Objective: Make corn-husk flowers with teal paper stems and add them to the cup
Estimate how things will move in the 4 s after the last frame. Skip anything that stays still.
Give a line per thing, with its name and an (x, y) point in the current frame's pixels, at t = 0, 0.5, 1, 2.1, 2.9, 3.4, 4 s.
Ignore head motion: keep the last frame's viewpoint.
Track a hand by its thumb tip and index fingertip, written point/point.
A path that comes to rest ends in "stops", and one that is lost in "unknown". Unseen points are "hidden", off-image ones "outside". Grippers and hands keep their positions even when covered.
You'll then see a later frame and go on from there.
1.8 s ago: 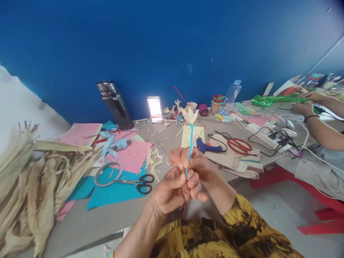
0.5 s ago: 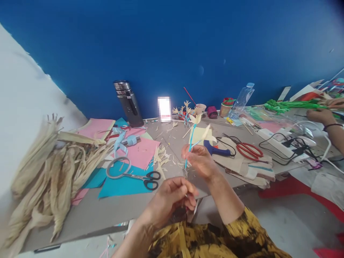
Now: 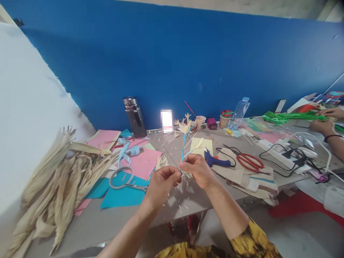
two-bloom corn-husk flower with teal stem: (184, 145) (179, 133) (165, 136) (167, 146) (163, 149) (159, 149) (160, 150)
left hand: (182, 172)/(179, 178) (176, 155)/(175, 161) (168, 149)/(168, 154) unknown
right hand: (178, 165)/(183, 168) (174, 147)/(175, 152) (163, 155)/(167, 158) (168, 153)/(167, 154) (170, 151)/(168, 152) (170, 152)/(168, 154) (168, 151)/(168, 155)

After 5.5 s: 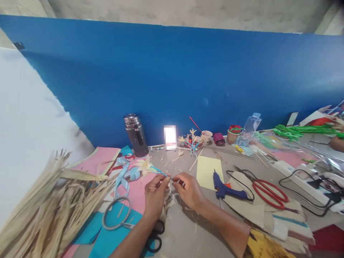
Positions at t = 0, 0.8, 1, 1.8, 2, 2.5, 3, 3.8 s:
two-bloom corn-husk flower with teal stem: (154, 170) (149, 160) (152, 159) (163, 165) (167, 167) (167, 165) (163, 168) (165, 172)
single corn-husk flower on bare wire: (180, 154) hidden hidden (176, 160) (176, 162) (174, 158) (180, 156) (179, 164)
left hand: (169, 178)/(170, 180) (163, 173)/(163, 177) (164, 174)/(164, 179) (174, 183)/(175, 185) (175, 184)/(175, 185) (175, 184)/(175, 184) (174, 182)/(174, 185) (171, 183)/(173, 187)

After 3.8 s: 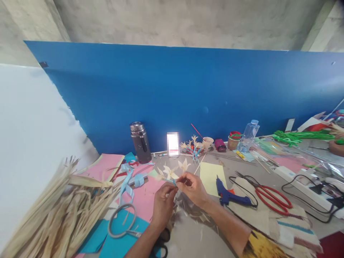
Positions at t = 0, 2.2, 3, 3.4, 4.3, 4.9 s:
two-bloom corn-husk flower with teal stem: (170, 178) (159, 185) (170, 170) (172, 166) (185, 168) (183, 169)
single corn-husk flower on bare wire: (184, 169) (181, 173) (189, 161) (193, 158) (194, 156) (189, 167)
left hand: (176, 188)/(178, 193) (170, 187)/(173, 188) (175, 187)/(174, 189) (177, 186)/(176, 187) (177, 188)/(176, 189) (194, 218)/(194, 226)
right hand: (178, 184)/(178, 183) (176, 187)/(175, 188) (181, 178)/(182, 182) (185, 172)/(186, 175) (186, 173)/(186, 175) (189, 181)/(189, 182)

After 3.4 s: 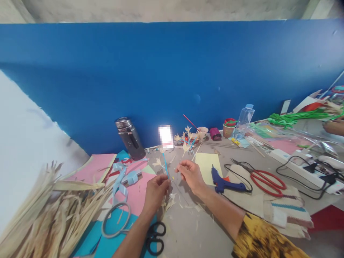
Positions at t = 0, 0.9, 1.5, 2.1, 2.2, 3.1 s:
two-bloom corn-husk flower with teal stem: (164, 161) (178, 161) stops
single corn-husk flower on bare wire: (185, 150) (186, 149) (183, 161) stops
left hand: (170, 180)/(170, 181) (169, 183)/(169, 184) (187, 211)/(188, 219) (180, 193)/(181, 207) (180, 191)/(178, 207) (187, 202)/(188, 211)
right hand: (177, 166)/(178, 168) (179, 166)/(178, 169) (183, 174)/(183, 174) (168, 181)/(170, 190) (168, 181)/(169, 188) (180, 170)/(185, 184)

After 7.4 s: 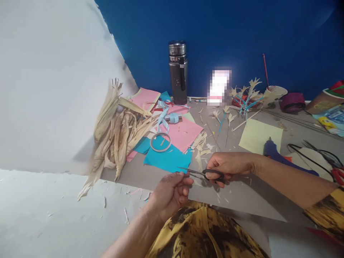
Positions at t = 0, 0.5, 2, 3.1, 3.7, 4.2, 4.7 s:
black-handled scissors: (202, 173) (200, 175) (180, 168) (166, 165) (159, 159) (162, 163) (154, 162)
teal paper sheet: (168, 158) (167, 156) (163, 157) (157, 158) (155, 155) (157, 160) (156, 160)
teal paper strip: hidden hidden (174, 170) (162, 169) (156, 167) (156, 169) (151, 168)
left hand: (182, 172)/(186, 174) (183, 173)/(187, 176) (171, 170)/(174, 174) (160, 170)/(157, 179) (158, 170)/(153, 183) (155, 170)/(150, 182) (153, 171)/(150, 182)
right hand: (204, 180)/(215, 185) (201, 180)/(212, 186) (180, 173)/(192, 179) (166, 167)/(179, 176) (157, 161)/(174, 169) (159, 160)/(176, 173) (153, 163)/(166, 170)

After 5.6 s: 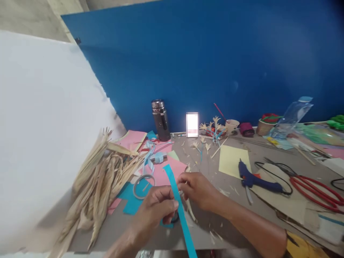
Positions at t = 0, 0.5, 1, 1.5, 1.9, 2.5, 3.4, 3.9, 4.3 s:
single corn-husk flower on bare wire: (207, 149) (207, 149) (207, 149) (209, 143) (213, 139) (209, 143) (195, 143) (190, 143) (198, 145)
teal paper strip: (180, 208) (211, 190) (234, 162) (231, 168) (221, 174) (216, 169) (213, 174) (209, 173) (208, 182)
left hand: (178, 204)/(175, 211) (199, 168)/(196, 174) (203, 160)/(203, 165) (201, 155)/(203, 155) (215, 160)/(208, 158) (212, 164)/(208, 163) (204, 161)/(200, 164) (210, 162)/(203, 162) (216, 165)/(207, 168)
right hand: (174, 186)/(178, 192) (199, 176)/(205, 180) (226, 143)/(225, 148) (226, 147)/(226, 153) (212, 151)/(212, 155) (212, 149)/(212, 154) (209, 156)/(210, 160) (213, 152)/(216, 157) (263, 185)/(257, 176)

